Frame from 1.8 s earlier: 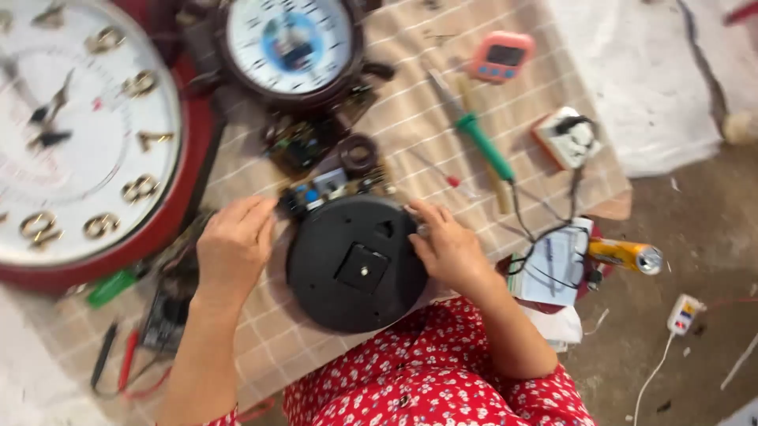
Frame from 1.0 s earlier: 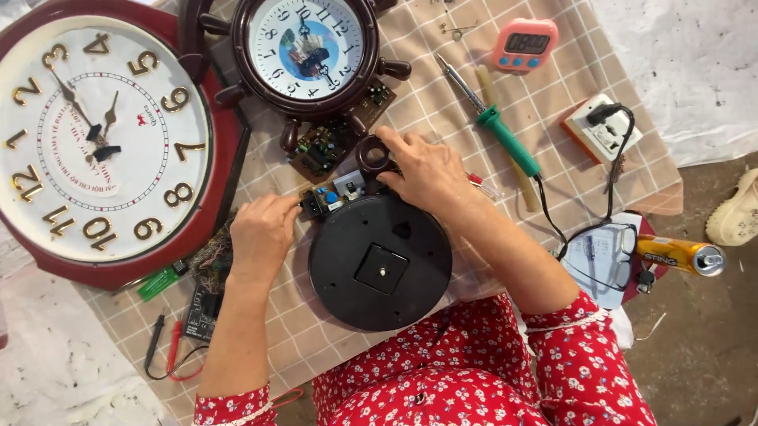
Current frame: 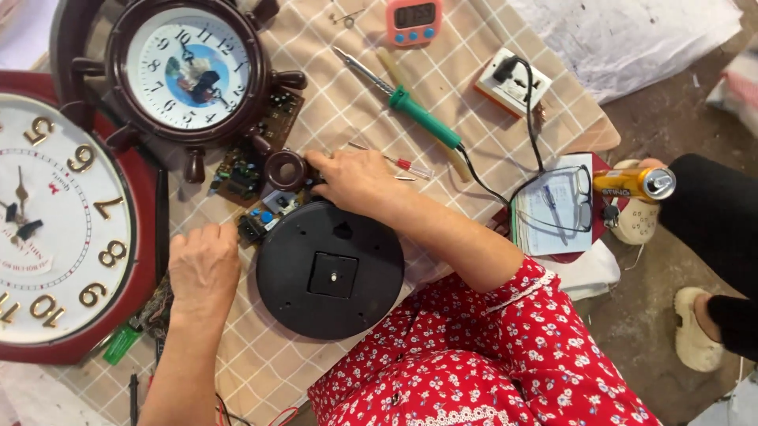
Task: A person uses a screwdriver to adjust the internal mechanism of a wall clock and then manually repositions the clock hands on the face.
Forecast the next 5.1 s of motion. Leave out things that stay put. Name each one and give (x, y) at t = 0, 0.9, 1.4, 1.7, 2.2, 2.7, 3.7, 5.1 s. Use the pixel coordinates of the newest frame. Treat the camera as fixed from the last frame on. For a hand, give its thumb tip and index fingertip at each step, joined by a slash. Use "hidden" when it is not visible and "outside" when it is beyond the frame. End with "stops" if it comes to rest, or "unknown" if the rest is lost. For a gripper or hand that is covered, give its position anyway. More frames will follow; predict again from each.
yellow and clear screwdriver: hidden hidden (199, 257) (182, 261) (188, 255) (173, 268) (209, 257) (195, 245)
left hand: (228, 238)/(225, 242) (235, 239)/(226, 249) (280, 293)/(248, 276) (238, 297)/(228, 285) (104, 305)/(89, 291) (144, 274)/(139, 251) (180, 260)/(175, 252) (200, 252)/(191, 234)
right hand: (317, 188)/(308, 153) (322, 192)/(313, 161) (196, 265)/(186, 259) (177, 268)/(172, 256) (184, 264)/(175, 256) (179, 274)/(174, 256) (193, 264)/(182, 245) (203, 256)/(198, 239)

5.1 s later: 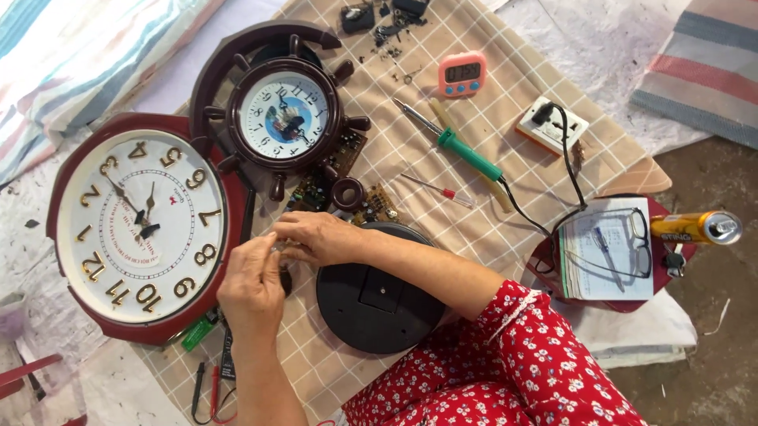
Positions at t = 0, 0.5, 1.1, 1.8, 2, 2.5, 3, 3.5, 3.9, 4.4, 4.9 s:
yellow and clear screwdriver: (276, 245) (279, 245) (273, 250) (265, 252) (264, 257) (268, 260) (286, 228) (402, 234) (431, 251) (433, 265) (441, 270)
left hand: (281, 248)/(276, 235) (280, 245)/(278, 231) (277, 248)/(273, 239) (281, 248)/(259, 248) (276, 254)/(267, 244) (283, 262)/(258, 257) (253, 254)/(256, 249) (303, 248)/(301, 247) (303, 245)/(293, 247) (295, 248)/(295, 245) (303, 250)/(300, 245)
right hand: (280, 256)/(277, 243) (284, 254)/(271, 241) (277, 260)/(273, 247) (277, 259)/(270, 249) (280, 263)/(271, 253) (285, 265)/(265, 253) (288, 231)/(272, 230) (393, 239)/(395, 229) (422, 256)/(421, 248) (424, 269)/(423, 261) (432, 274)/(432, 266)

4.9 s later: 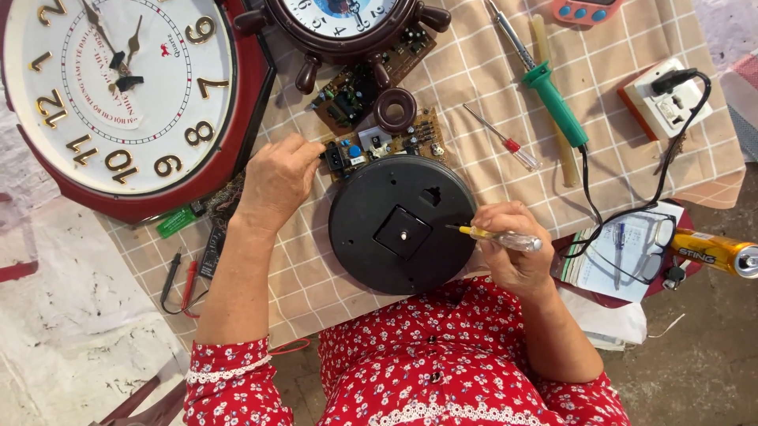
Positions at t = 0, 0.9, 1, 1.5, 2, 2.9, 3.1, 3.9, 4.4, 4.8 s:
yellow and clear screwdriver: (493, 235) (532, 245) (533, 249) (540, 256) (524, 262) (500, 243) (494, 238) (487, 234) (516, 237) (500, 220)
left hand: (320, 162)/(318, 155) (400, 208)/(398, 221) (460, 237)/(450, 237) (452, 227)/(451, 214) (343, 235)/(307, 204) (349, 237)/(337, 218) (346, 235)/(334, 219) (350, 233)/(340, 209) (346, 230)/(340, 207) (334, 240)/(322, 215)
right hand: (481, 237)/(481, 227) (521, 246)/(523, 237) (520, 248)/(523, 241) (527, 254)/(528, 248) (509, 266)/(509, 252) (506, 255)/(515, 248) (493, 249)/(503, 243) (485, 241)/(500, 236) (514, 232)/(529, 240) (481, 213)/(480, 201)

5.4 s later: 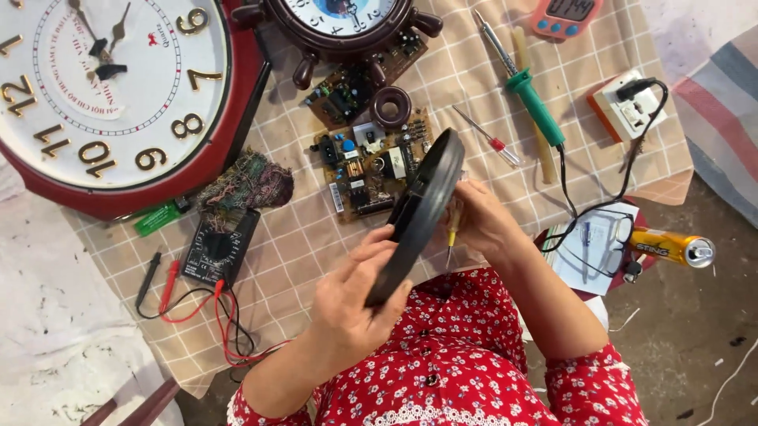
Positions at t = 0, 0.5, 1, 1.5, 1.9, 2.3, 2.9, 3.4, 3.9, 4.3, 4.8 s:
round black clock back cover: (417, 218) (364, 237) (407, 214) (389, 218) (392, 217) (397, 218) (396, 218) (404, 225) (398, 220) (390, 216) (382, 208)
yellow and clear screwdriver: (454, 225) (451, 128) (489, 183) (547, 198) (452, 262) (423, 263) (422, 261) (417, 265) (461, 252) (463, 250) (455, 354)
left hand: (411, 282)/(400, 262) (382, 310)/(387, 307) (372, 300)/(315, 260) (350, 261)/(349, 236) (354, 261)/(344, 227) (356, 264)/(347, 231) (357, 261)/(347, 226) (358, 260)/(356, 234) (342, 254)/(353, 235) (318, 235)/(346, 217) (324, 244)/(349, 228)
right hand: (448, 182)/(440, 193) (439, 132)/(435, 116) (463, 185)/(458, 161) (568, 181)/(542, 185) (471, 287)/(468, 273) (435, 284)/(438, 281) (440, 279)/(444, 286) (437, 295)/(438, 296) (481, 279)/(488, 277) (493, 279)/(499, 274) (520, 347)/(521, 326)

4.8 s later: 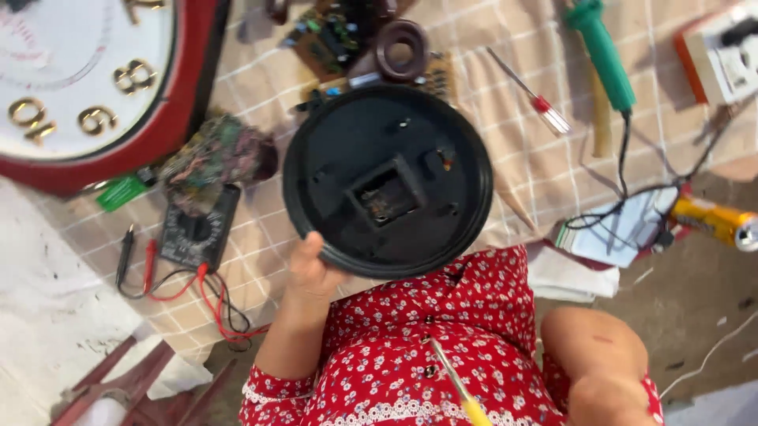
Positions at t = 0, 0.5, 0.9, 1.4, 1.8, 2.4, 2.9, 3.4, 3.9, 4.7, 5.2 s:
round black clock back cover: (387, 181) (400, 190) (427, 266) (453, 295) (412, 210) (410, 198) (414, 196) (410, 194) (409, 194) (409, 190) (403, 188)
yellow and clear screwdriver: (469, 402) (494, 276) (653, 297) (679, 310) (535, 286) (449, 267) (445, 268) (434, 263) (435, 261) (435, 254) (433, 248)
left hand: (318, 224)/(348, 204) (352, 247)/(333, 202) (410, 350)/(410, 347) (363, 338)/(374, 334) (356, 255)/(351, 221) (358, 241)/(353, 220) (361, 240)/(356, 215) (359, 241)/(354, 218) (357, 239)/(352, 219) (356, 240)/(348, 214) (353, 235)/(345, 212)
right hand: (552, 404)/(558, 382) (537, 327)/(547, 316) (737, 326)/(743, 301) outside (595, 329)/(613, 311) (477, 305)/(471, 303) (469, 304)/(459, 307) (463, 305)/(456, 302) (461, 305)/(451, 307) (487, 283)/(463, 292) (485, 293)/(468, 289)

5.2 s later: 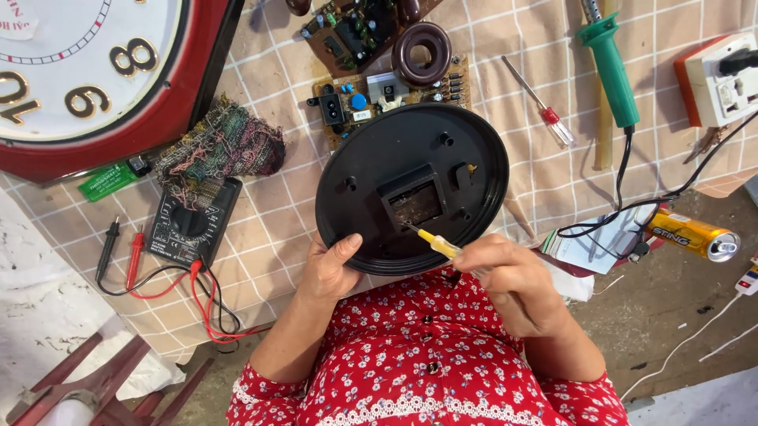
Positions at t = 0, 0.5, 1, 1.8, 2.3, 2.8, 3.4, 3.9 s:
round black clock back cover: (412, 189) (411, 191) (423, 192) (414, 202) (415, 202) (420, 203) (421, 204) (402, 214)
yellow and clear screwdriver: (449, 250) (443, 253) (447, 255) (441, 244) (439, 246) (441, 255) (472, 231) (482, 233)
left hand: (359, 234)/(353, 210) (345, 228)/(289, 186) (410, 194)/(400, 193) (354, 224)/(312, 187) (403, 194)/(395, 209) (397, 201)/(402, 199) (411, 198)/(403, 201) (346, 206)/(311, 186)
right hand: (500, 295)/(482, 291) (479, 299)/(467, 298) (477, 292)/(468, 295) (481, 274)/(472, 273) (472, 274)/(466, 276) (464, 281)/(458, 294) (516, 259)/(516, 258) (520, 262)/(528, 255)

